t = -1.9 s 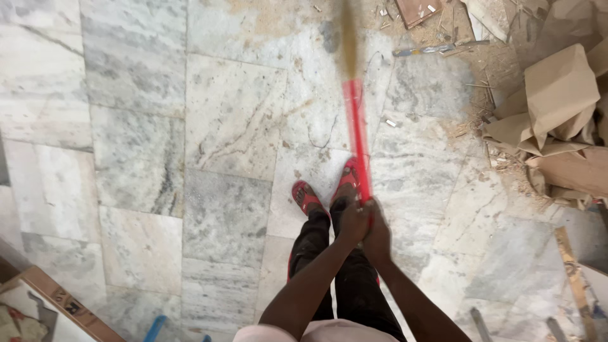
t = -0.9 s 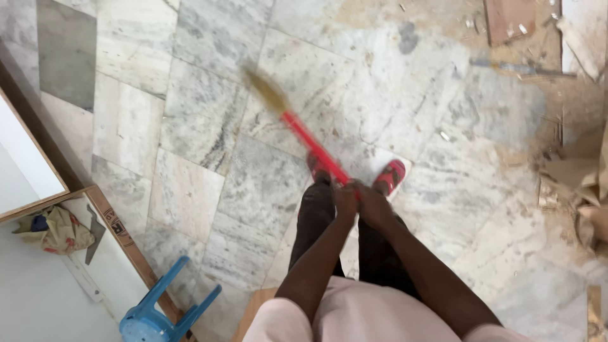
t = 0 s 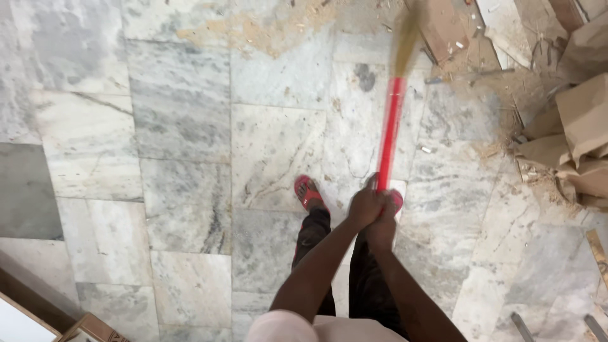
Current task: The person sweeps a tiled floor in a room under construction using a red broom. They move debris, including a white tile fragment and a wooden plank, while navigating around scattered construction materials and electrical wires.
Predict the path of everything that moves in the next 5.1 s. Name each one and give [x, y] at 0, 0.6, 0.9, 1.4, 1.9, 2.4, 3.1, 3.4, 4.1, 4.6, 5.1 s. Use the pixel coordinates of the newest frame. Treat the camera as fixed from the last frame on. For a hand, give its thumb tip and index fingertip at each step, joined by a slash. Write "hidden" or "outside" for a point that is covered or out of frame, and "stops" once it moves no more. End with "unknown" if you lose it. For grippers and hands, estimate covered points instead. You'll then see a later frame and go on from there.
red-handled grass broom: [393, 106] [356, 90] [348, 45] [246, 41] outside outside outside outside outside outside outside
left hand: [386, 192]/[375, 173] [351, 156]/[347, 145] [343, 153]/[336, 136] [279, 111]/[273, 110] [297, 86]/[283, 69] [259, 56]/[255, 56] outside outside outside outside outside
right hand: [369, 205]/[389, 191] [341, 161]/[345, 153] [330, 164]/[344, 149] [273, 116]/[280, 108] [288, 83]/[297, 78] [242, 58]/[256, 49] outside outside outside outside outside

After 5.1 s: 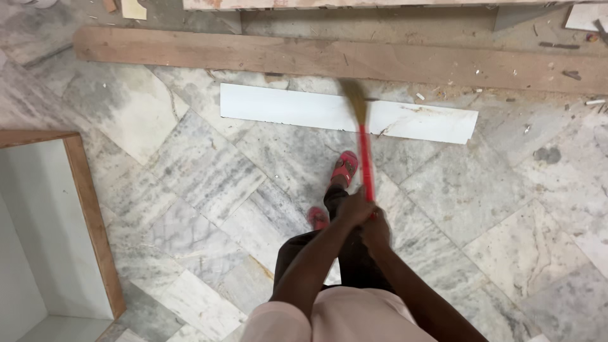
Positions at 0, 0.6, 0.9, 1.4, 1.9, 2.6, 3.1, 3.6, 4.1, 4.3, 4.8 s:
red-handled grass broom: [364, 147] [397, 135] [375, 154] [377, 155] [388, 151] [408, 150] [448, 194] [429, 209] [391, 193] [359, 190] [322, 157]
white laminate strip: [344, 112] [344, 112] [344, 112] [333, 118] [341, 130] [333, 116] [384, 163] outside hidden hidden hidden
left hand: [373, 203]/[364, 189] [318, 163]/[318, 150] [314, 124]/[317, 108] [320, 121]/[330, 93] [329, 125]/[331, 114] [326, 114]/[332, 112] [334, 149]/[339, 141] outside unknown
right hand: [364, 217]/[370, 209] [318, 203]/[322, 204] [303, 194]/[307, 196] [315, 189]/[318, 192] [322, 184]/[325, 186] [331, 189]/[335, 192] [347, 245]/[350, 249] [337, 250]/[341, 253] [322, 270]/[326, 273] [318, 281]/[323, 285] [317, 258]/[334, 245]

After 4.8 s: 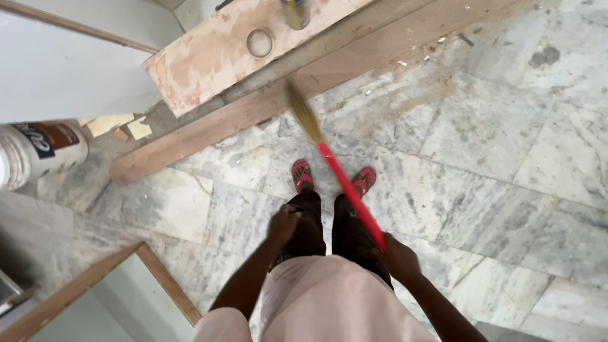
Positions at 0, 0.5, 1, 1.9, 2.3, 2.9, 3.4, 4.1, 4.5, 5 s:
red-handled grass broom: [336, 169] [250, 166] [319, 137] [369, 132] [367, 136] [384, 130] [384, 128] [308, 179] [260, 212] [315, 147]
long wooden plank: [325, 74] [325, 74] [325, 74] [325, 74] [309, 78] [312, 88] [311, 96] [297, 114] [299, 132] [285, 134]
left hand: [299, 213]/[292, 211] [292, 194]/[292, 191] [352, 212]/[347, 201] [286, 108]/[279, 86] [288, 97]/[279, 76] [284, 110]/[287, 101] [284, 116]/[286, 111] [283, 130]/[279, 117] [294, 141]/[290, 130] [285, 142]/[277, 129]
right hand: [374, 252]/[383, 235] [294, 203]/[290, 190] [345, 222]/[351, 210] [314, 184]/[318, 186] [314, 182]/[318, 184] [325, 176]/[328, 178] [324, 176]/[327, 178] unknown

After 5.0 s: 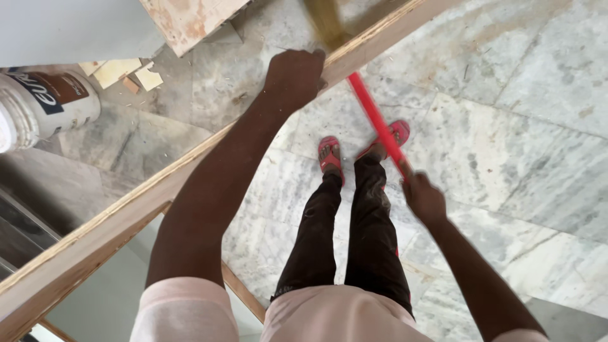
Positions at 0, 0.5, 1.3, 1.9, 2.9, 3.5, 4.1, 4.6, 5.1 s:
red-handled grass broom: [363, 95] [428, 78] [531, 37] [446, 166] [406, 27] [449, 56] [540, 194] [520, 176] [532, 197]
long wooden plank: [328, 71] [341, 80] [428, 41] outside outside outside [522, 41] [416, 98] [384, 128]
left hand: [324, 86]/[314, 66] [330, 100]/[318, 81] [355, 95]/[332, 72] [371, 25]/outside outside [413, 15]/outside [425, 89]/[413, 79] [386, 110]/[385, 109] [362, 140]/[360, 137]
right hand: [402, 186]/[404, 166] [470, 164]/[470, 144] [546, 149]/[552, 126] [390, 207]/[406, 202] [384, 41]/[411, 41] [422, 82]/[427, 81] [479, 243]/[476, 241] [487, 252]/[484, 246] [510, 276]/[510, 268]

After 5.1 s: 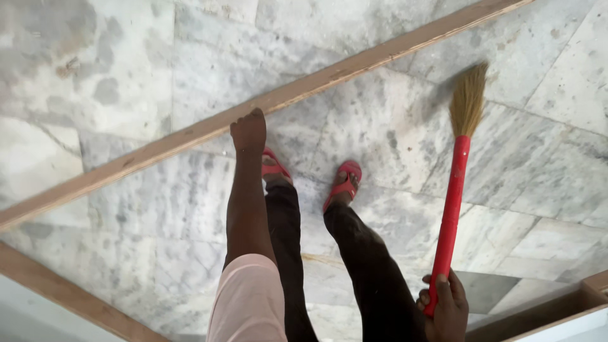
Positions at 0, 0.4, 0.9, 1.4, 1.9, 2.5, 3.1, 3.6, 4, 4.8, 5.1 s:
red-handled grass broom: [457, 176] [472, 187] [486, 236] [171, 261] [61, 163] [135, 118] outside outside outside hidden hidden
long wooden plank: [280, 98] [266, 103] stops
left hand: [261, 120]/[259, 115] [275, 224]/[270, 220] [274, 332]/[268, 322] [241, 336]/[244, 322] [114, 250]/[162, 219] [259, 240]/[265, 207] [496, 112]/[473, 115] outside outside outside outside
right hand: [442, 276]/[440, 264] [455, 302]/[454, 282] outside [345, 331]/[319, 302] [160, 195]/[155, 172] [256, 176]/[254, 150] [529, 73]/[523, 40] outside outside unknown

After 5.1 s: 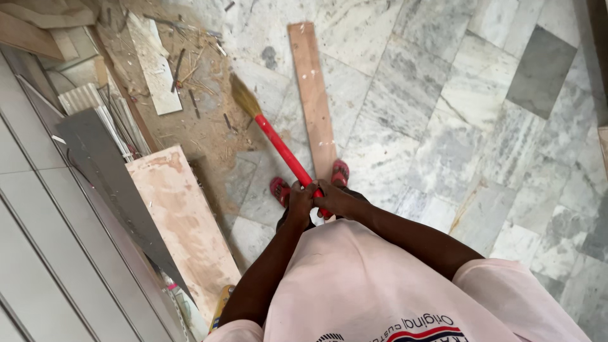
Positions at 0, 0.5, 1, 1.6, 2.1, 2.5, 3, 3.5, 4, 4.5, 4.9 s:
red-handled grass broom: [275, 141] [306, 140] [261, 156] [299, 154] [304, 186] [249, 149] [245, 164] [235, 97] [193, 60] [238, 49] outside
left hand: [314, 183]/[312, 184] [325, 200]/[324, 196] [285, 199]/[283, 199] [311, 208]/[308, 204] [299, 222]/[301, 222] [272, 200]/[266, 195] [259, 197]/[259, 193] [267, 149]/[257, 144] [247, 86]/[233, 93] [267, 64]/[265, 67] [203, 2]/[193, 13]
right hand: [311, 202]/[312, 193] [311, 215]/[316, 198] [283, 208]/[282, 196] [305, 223]/[306, 206] [292, 228]/[298, 224] [272, 210]/[271, 198] [254, 200]/[252, 198] [261, 158]/[262, 147] [246, 87]/[238, 81] [260, 64]/[257, 65] [209, 2]/outside

